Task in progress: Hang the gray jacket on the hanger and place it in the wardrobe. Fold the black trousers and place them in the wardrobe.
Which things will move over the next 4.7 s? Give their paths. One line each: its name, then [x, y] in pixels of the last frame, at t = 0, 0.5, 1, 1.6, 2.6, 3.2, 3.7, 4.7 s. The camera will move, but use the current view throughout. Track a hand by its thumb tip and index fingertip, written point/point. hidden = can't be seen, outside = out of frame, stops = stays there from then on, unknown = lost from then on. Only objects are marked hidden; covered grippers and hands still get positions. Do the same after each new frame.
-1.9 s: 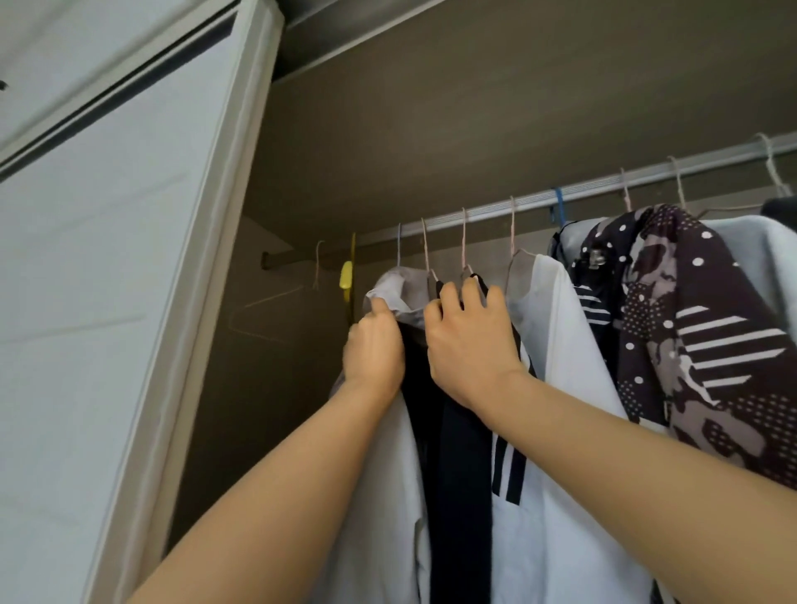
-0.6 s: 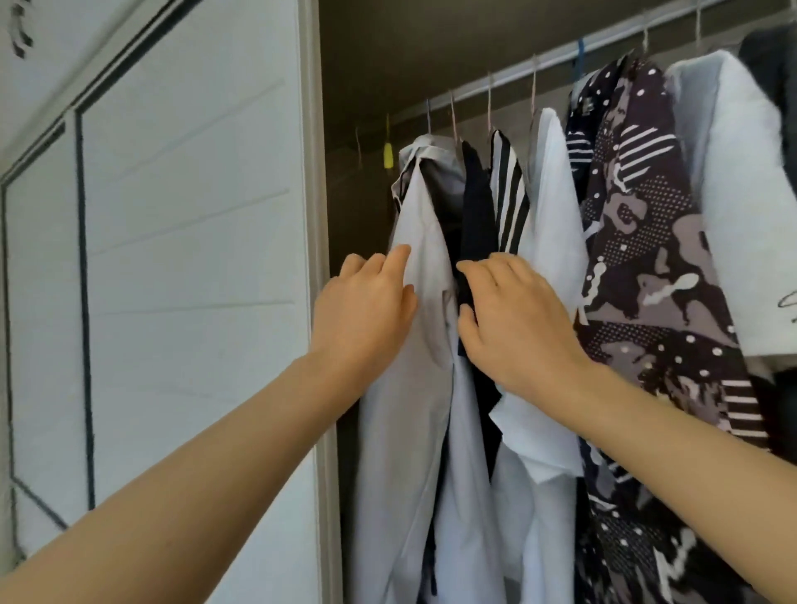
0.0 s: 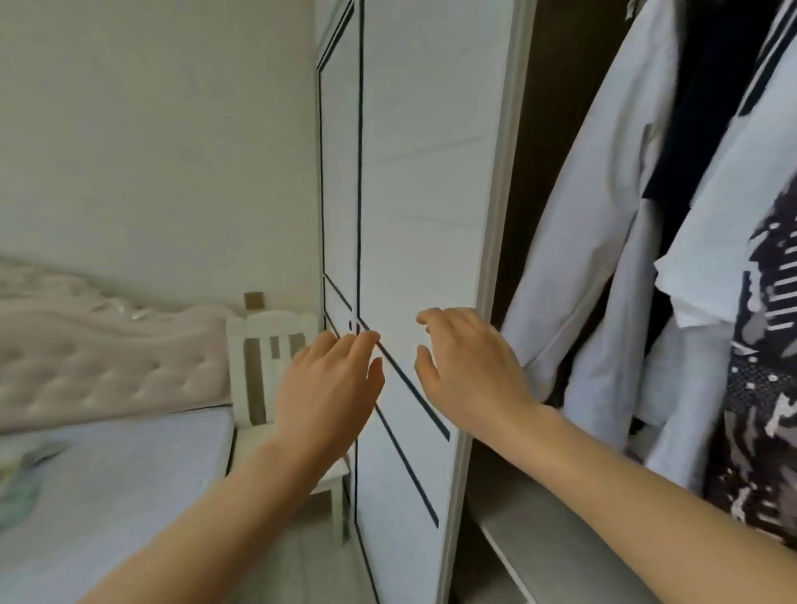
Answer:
left hand: [372, 366]/[368, 343] outside outside unknown
right hand: [418, 346]/[417, 320] [144, 572]/[144, 529] outside outside outside outside outside outside

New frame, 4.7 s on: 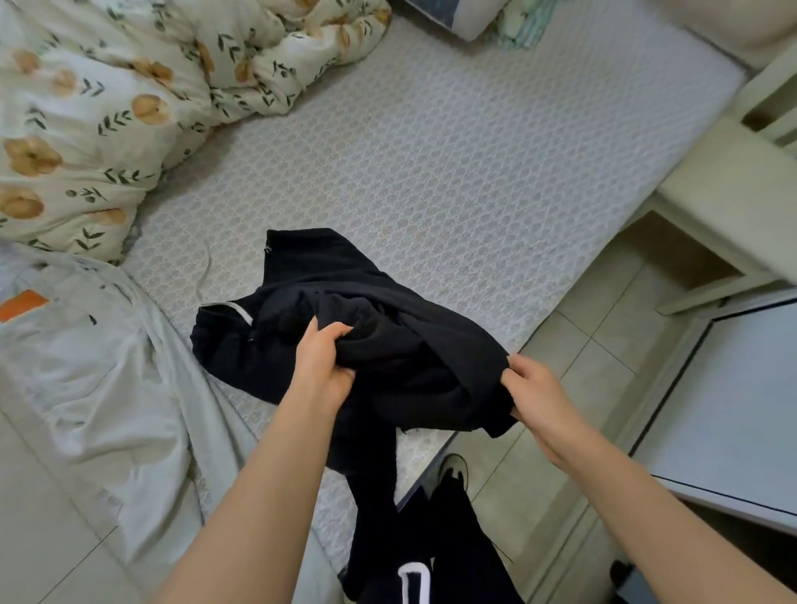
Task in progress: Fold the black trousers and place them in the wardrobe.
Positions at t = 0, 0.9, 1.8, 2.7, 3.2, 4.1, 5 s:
black drawstring trousers: [392, 361] outside outside outside outside outside outside
left hand: [356, 334]/[349, 305] [706, 88]/[709, 94] outside unknown
right hand: [500, 375]/[489, 383] outside unknown

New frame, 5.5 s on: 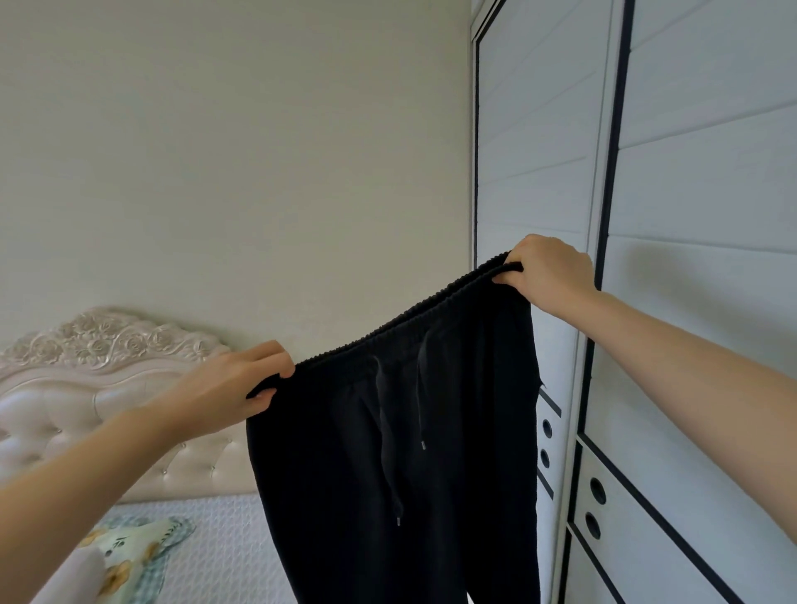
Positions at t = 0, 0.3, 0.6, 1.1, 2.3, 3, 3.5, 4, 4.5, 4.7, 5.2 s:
black drawstring trousers: [405, 461] [433, 437] [419, 441] [390, 452] outside outside outside outside outside outside outside
left hand: [266, 394]/[285, 384] [281, 415]/[270, 425] [281, 330]/[252, 337] [258, 300]/[241, 301] outside outside outside outside [125, 590]/[123, 562] outside/[138, 590] outside/[206, 590]
right hand: [494, 270]/[515, 283] [494, 242]/[496, 244] [521, 239]/[534, 247] [516, 248]/[525, 219] [304, 324]/[294, 317] [201, 552]/[200, 536] [183, 572]/[187, 557] [218, 501]/[219, 495] [232, 506]/[237, 496] [238, 525]/[247, 512] [266, 532]/[277, 531]

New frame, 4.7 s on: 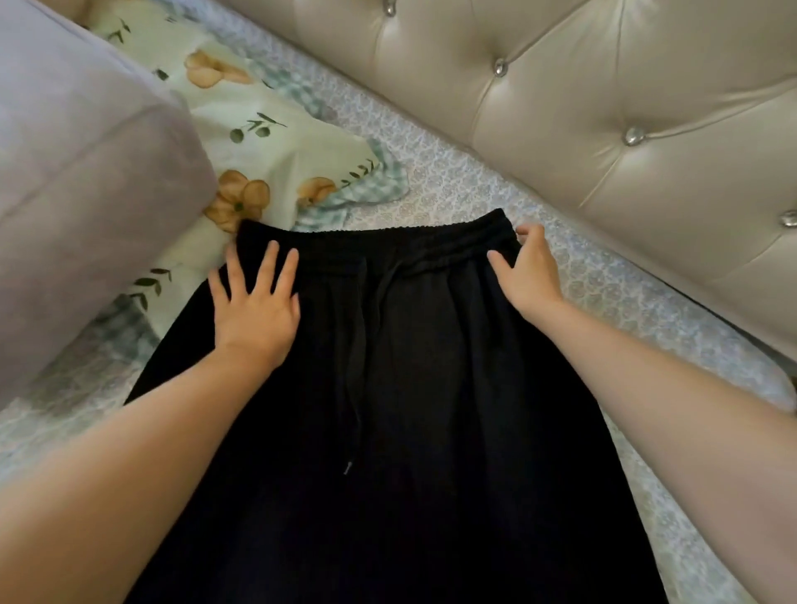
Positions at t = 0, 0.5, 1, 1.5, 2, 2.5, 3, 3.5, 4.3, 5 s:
black drawstring trousers: [398, 448] [385, 466] [357, 512] [310, 557] [287, 591] [226, 572] [196, 559] [222, 547] [317, 563] outside
left hand: [294, 293]/[285, 248] [378, 394]/[394, 352] [401, 344]/[419, 374] [264, 461]/[283, 482] [351, 502]/[340, 508] [125, 494]/[153, 503] [111, 505]/[87, 527] [108, 514]/[72, 548] [184, 509]/[191, 540] outside/[172, 570]
right hand: [491, 250]/[517, 233] [550, 317]/[561, 321] [458, 366]/[466, 327] [310, 415]/[306, 427] [314, 368]/[261, 366] [242, 326]/[239, 323] [209, 320]/[191, 256] [314, 344]/[328, 305] [446, 394]/[441, 429] outside

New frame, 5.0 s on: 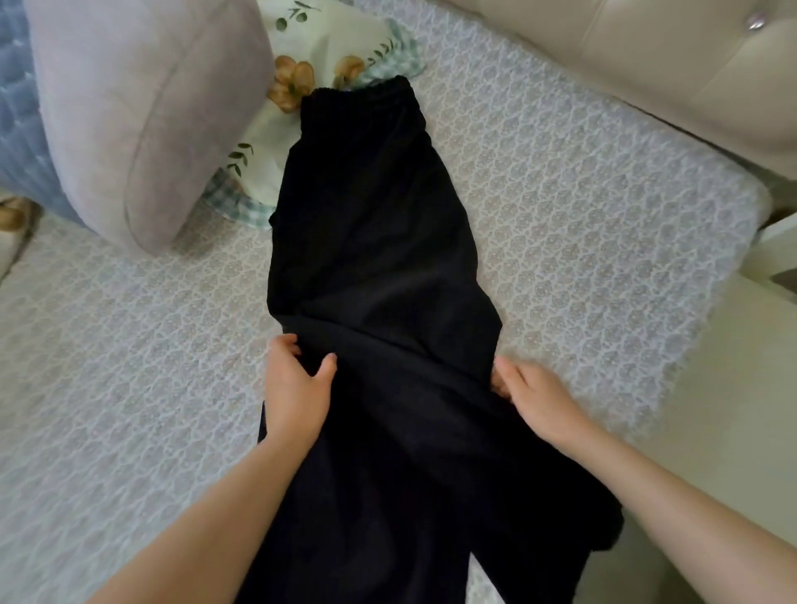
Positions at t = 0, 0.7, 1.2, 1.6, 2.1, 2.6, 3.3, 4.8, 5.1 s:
black drawstring trousers: [392, 367] [369, 465] [383, 499] [377, 484] outside [369, 598] [353, 586] [389, 494] [387, 474]
left hand: [329, 351]/[296, 333] outside outside outside outside outside outside [292, 598]/[288, 576] [267, 520]/[271, 531]
right hand: [498, 356]/[491, 393] [423, 571]/outside outside outside outside outside outside [435, 583]/[441, 551] [447, 555]/[458, 527]

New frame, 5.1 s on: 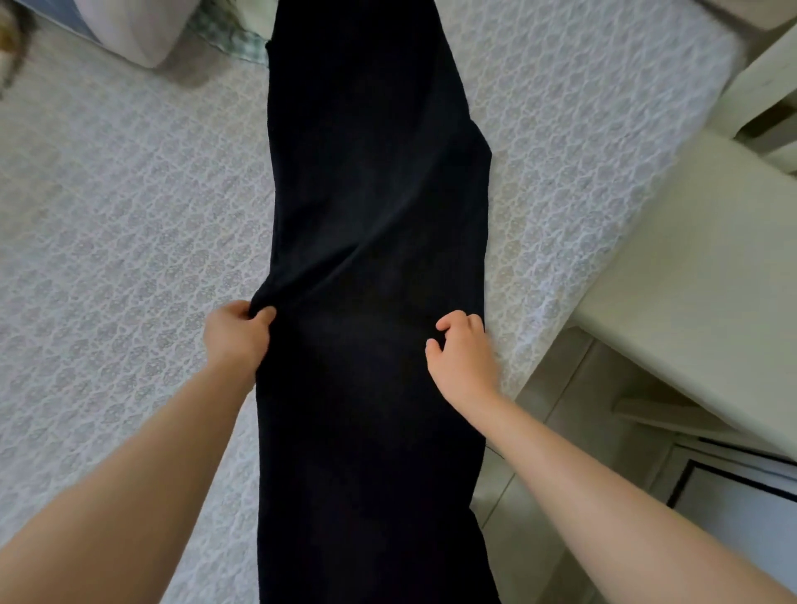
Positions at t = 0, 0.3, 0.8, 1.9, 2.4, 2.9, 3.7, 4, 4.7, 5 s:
black drawstring trousers: [380, 268] [374, 263] [379, 256] [374, 183] [366, 133] [364, 125] [362, 129] [368, 128] [374, 148] [370, 145]
left hand: [271, 309]/[275, 313] [291, 338]/[293, 339] [304, 246]/[303, 261] [270, 106]/[276, 113] outside/[284, 13] outside [433, 132]/[421, 108] [434, 136]/[422, 112] [476, 198]/[450, 170] [490, 163]/[453, 165]
right hand: [433, 333]/[442, 317] [465, 308]/[477, 302] [466, 218]/[491, 222] [462, 77]/[468, 93] outside outside [491, 134]/[482, 136] [473, 111]/[458, 120] [471, 118]/[477, 115] [453, 122]/[464, 139]

